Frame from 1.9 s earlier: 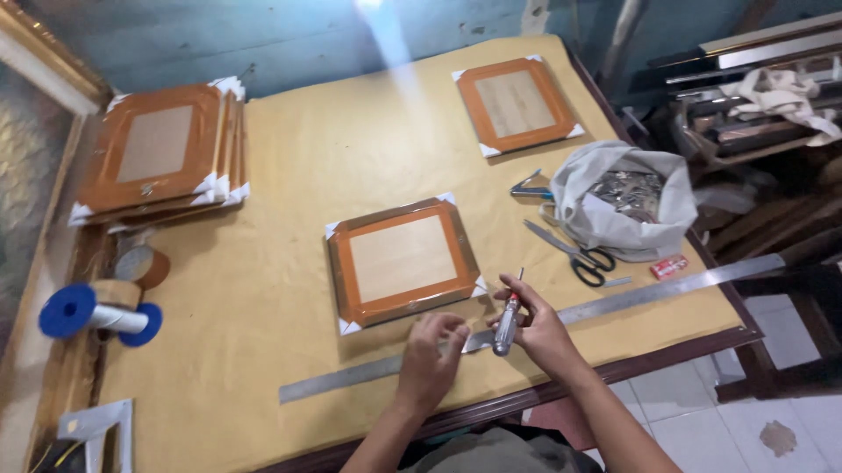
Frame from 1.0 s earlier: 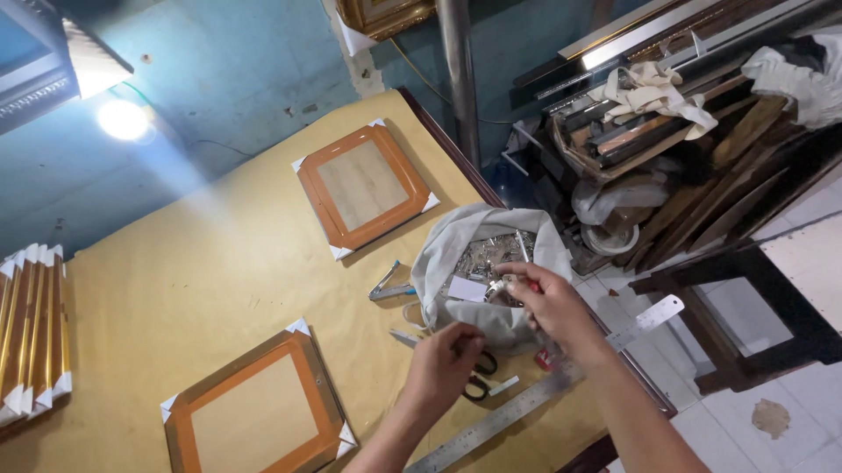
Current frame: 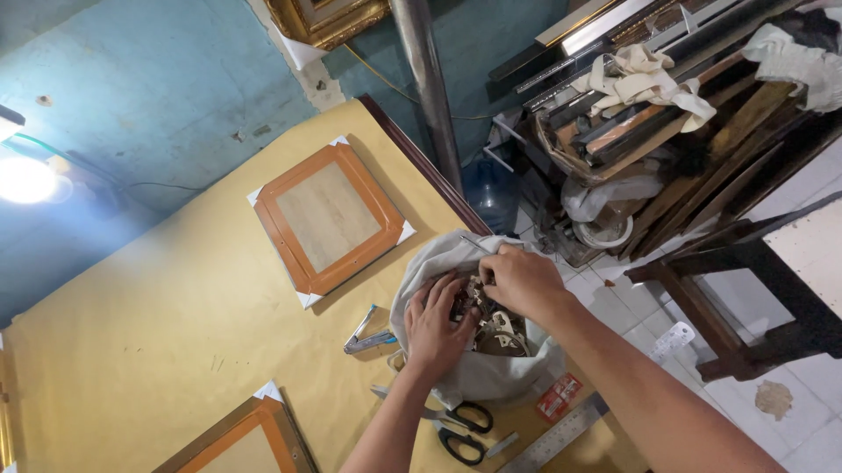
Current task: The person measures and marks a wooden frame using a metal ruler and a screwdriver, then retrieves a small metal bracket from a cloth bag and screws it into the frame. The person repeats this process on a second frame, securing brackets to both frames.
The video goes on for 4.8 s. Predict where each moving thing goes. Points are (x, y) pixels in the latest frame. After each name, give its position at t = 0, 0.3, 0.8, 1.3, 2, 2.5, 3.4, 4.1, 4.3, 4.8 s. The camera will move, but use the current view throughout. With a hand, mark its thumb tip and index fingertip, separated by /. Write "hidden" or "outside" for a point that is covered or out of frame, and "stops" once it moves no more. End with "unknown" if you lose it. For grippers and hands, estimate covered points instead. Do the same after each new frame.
screwdriver with clear and red handle: (492, 258) (509, 262) (504, 282) (488, 281) (395, 462) outside outside outside outside outside
small metal hanger bracket: hidden (483, 291) (457, 330) (459, 350) outside outside outside outside outside outside
left hand: (477, 312)/(465, 279) (481, 287)/(479, 281) (461, 334)/(464, 326) (463, 350)/(459, 351) outside outside outside outside outside outside
right hand: (484, 288)/(488, 284) (492, 292)/(494, 289) (489, 308)/(490, 299) (489, 303)/(497, 312) outside outside outside outside outside outside

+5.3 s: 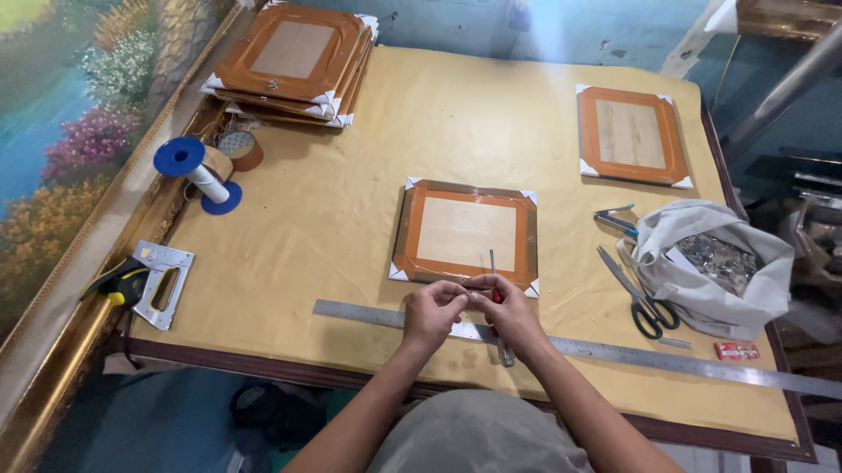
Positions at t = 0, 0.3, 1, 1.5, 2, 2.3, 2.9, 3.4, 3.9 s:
screwdriver with clear and red handle: (497, 298) (515, 278) (496, 263) (504, 277) (500, 275) (505, 275) (496, 268) (495, 267) (492, 254)
small metal hanger bracket: (467, 293) (460, 287) (459, 274) stops
left hand: (463, 298)/(466, 293) (455, 293)/(456, 289) (451, 278)/(454, 274) (453, 277)/(457, 272) stops
right hand: (471, 297)/(473, 280) (508, 296)/(521, 261) (504, 285)/(495, 260) (519, 292)/(516, 276) (518, 293)/(509, 273) (523, 287)/(511, 272) (515, 279)/(501, 264) (513, 280)/(502, 263) (508, 261)/(498, 245)

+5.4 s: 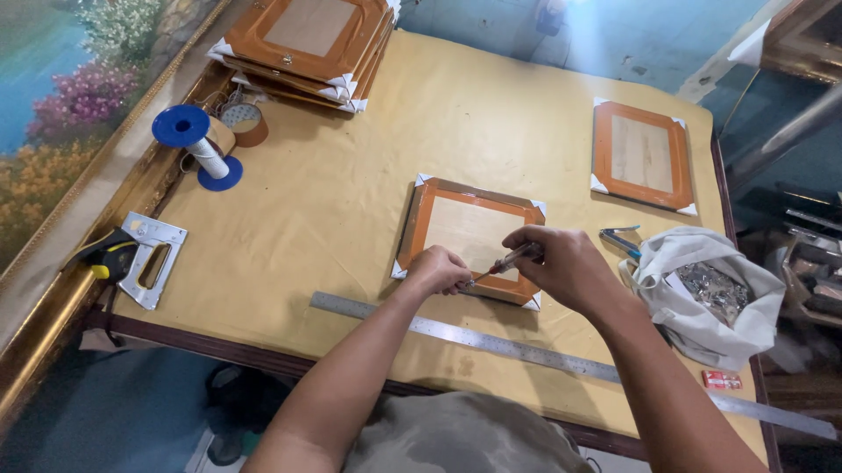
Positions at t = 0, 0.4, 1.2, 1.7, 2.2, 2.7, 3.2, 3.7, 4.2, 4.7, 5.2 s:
right hand: (520, 265)/(509, 250) (520, 260)/(512, 247) (531, 262)/(517, 250) (526, 261)/(507, 256) (507, 252)/(496, 248) (512, 249)/(502, 244) (499, 263)/(492, 264) (519, 265)/(499, 262) (515, 277)/(502, 272) (516, 269)/(501, 257) (513, 270)/(504, 256)

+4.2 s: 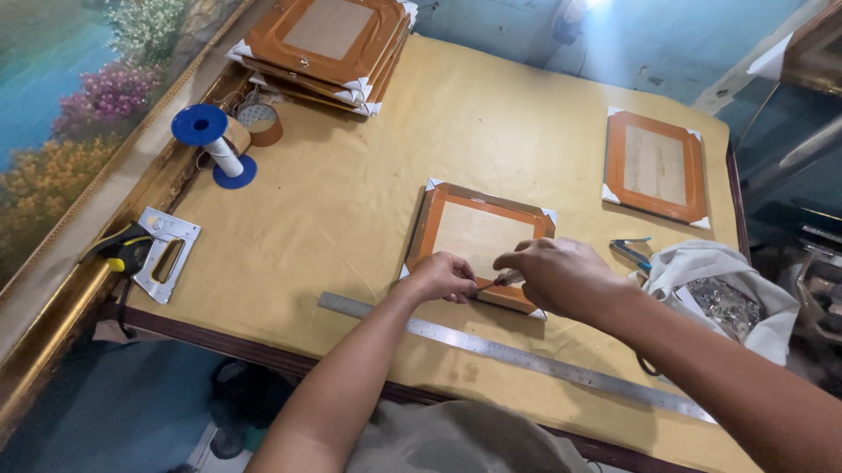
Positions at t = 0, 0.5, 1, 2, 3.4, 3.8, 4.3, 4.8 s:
right hand: (524, 287)/(511, 281) (525, 279)/(511, 266) (522, 280)/(513, 265) (514, 287)/(526, 269) (515, 277)/(522, 290) (518, 285)/(508, 289) (524, 282)/(506, 286) (521, 271)/(501, 272)

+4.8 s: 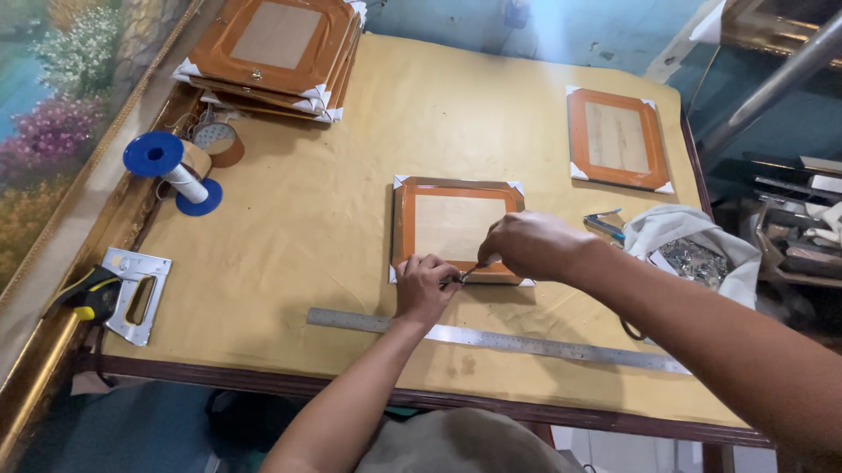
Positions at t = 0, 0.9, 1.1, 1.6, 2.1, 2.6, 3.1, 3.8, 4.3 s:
right hand: (504, 260)/(485, 263) (488, 261)/(499, 248) (502, 263)/(491, 271) (498, 253)/(484, 260) (507, 263)/(489, 258) (497, 262)/(503, 247) (514, 256)/(515, 242) (514, 250)/(503, 256) (507, 252)/(498, 256)

